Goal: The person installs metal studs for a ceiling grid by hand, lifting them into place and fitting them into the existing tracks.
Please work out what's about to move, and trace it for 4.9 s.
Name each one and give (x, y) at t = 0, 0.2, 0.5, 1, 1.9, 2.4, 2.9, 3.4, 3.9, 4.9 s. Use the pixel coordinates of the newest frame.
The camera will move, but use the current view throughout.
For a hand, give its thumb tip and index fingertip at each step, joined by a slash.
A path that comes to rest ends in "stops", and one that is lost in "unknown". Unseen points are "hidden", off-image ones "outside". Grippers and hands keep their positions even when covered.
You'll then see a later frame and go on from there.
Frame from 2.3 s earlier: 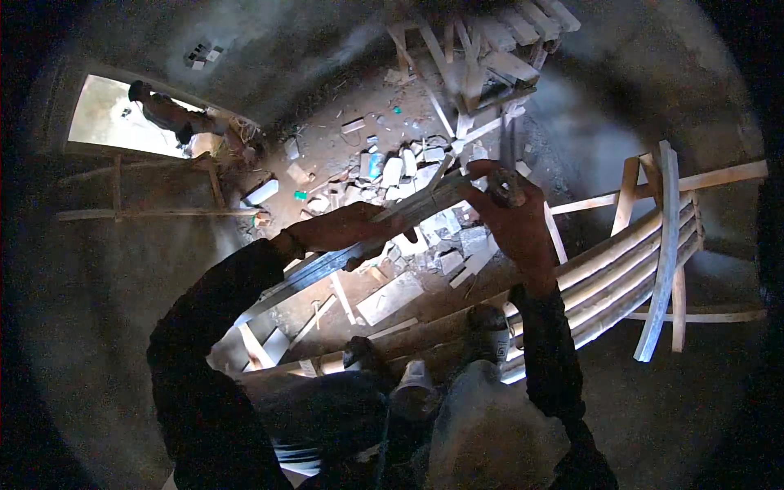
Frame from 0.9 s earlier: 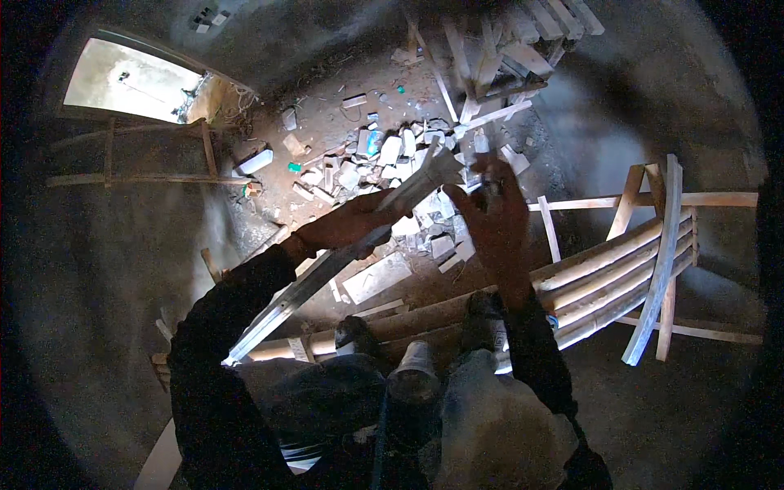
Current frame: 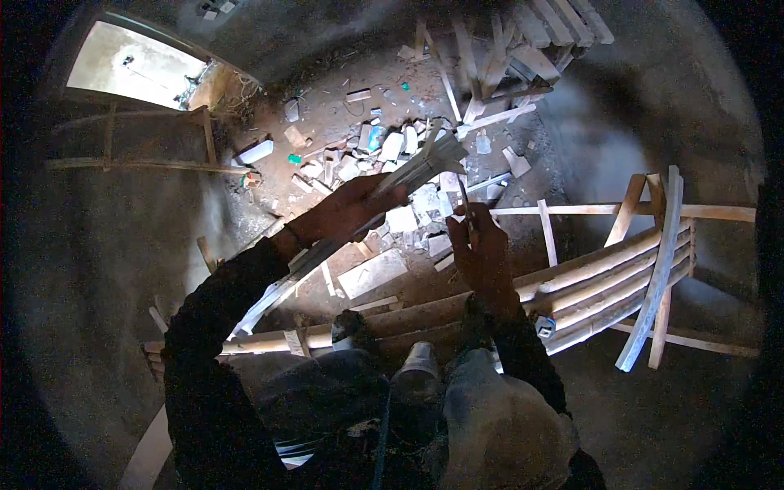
long metal stud: (343, 236) (343, 235) (345, 210) (346, 206) (338, 198) (337, 203) (341, 207) (338, 221) (342, 229) (337, 231)
tin snips: (469, 214) (467, 212) (485, 199) (468, 200) (458, 201) (448, 205) (449, 205) (447, 206) (442, 205) (436, 205)
left hand: (403, 191)/(398, 201) (409, 195)/(400, 207) (402, 195)/(393, 176) (410, 203)/(390, 170) (397, 199)/(383, 165) (391, 200)/(379, 165) (394, 197)/(386, 180) (387, 202)/(377, 217) (374, 185)/(372, 220) (377, 189)/(377, 219)
right hand: (452, 218)/(459, 214) (454, 211)/(462, 207) (461, 210)/(460, 213) (447, 211)/(461, 205) (439, 208)/(454, 202) (425, 209)/(447, 205) (433, 206)/(451, 209) (430, 203)/(444, 193) (423, 218)/(438, 212) (415, 218)/(431, 219)

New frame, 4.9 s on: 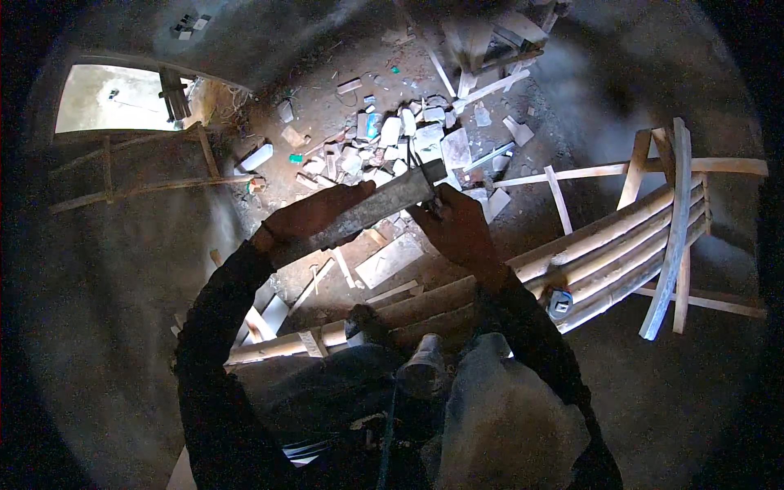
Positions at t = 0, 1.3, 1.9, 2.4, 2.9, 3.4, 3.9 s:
long metal stud: (331, 232) (321, 235) (322, 244) (324, 243) (327, 240) (328, 244) (322, 254)
tin snips: (429, 190) (433, 198) (450, 195) (445, 199) (443, 200) (433, 206) (432, 213)
left hand: (364, 183)/(371, 212) (383, 173)/(396, 135) (398, 202)/(402, 167) (403, 195)/(409, 176) (403, 195)/(405, 180) (403, 209)/(404, 183) (393, 198)/(401, 191)
right hand: (409, 207)/(427, 205) (414, 222)/(427, 216) (435, 210)/(449, 196) (426, 221)/(438, 206) (420, 223)/(435, 212) (411, 227)/(420, 223) (415, 218)/(429, 217)

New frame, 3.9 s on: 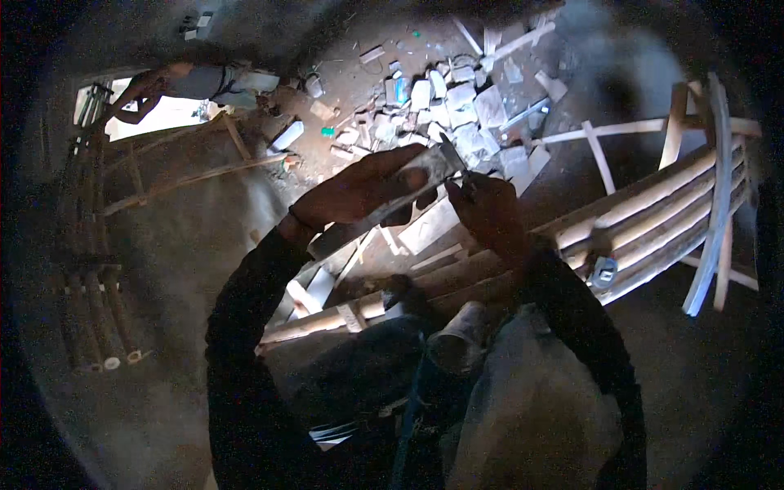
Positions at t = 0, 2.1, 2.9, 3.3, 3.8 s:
long metal stud: (348, 230) (385, 184) (400, 206) (381, 199) (391, 198)
tin snips: (463, 181) hidden (553, 262) stops
left hand: (417, 168)/(428, 161) (529, 146)/(526, 137) (472, 190)/(468, 169) (449, 227)/(456, 184) (449, 239)/(460, 188)
right hand: (446, 188)/(461, 186) (512, 157)/(517, 132) (551, 149)/(553, 140) (475, 198)/(470, 186) (493, 207)/(490, 202)

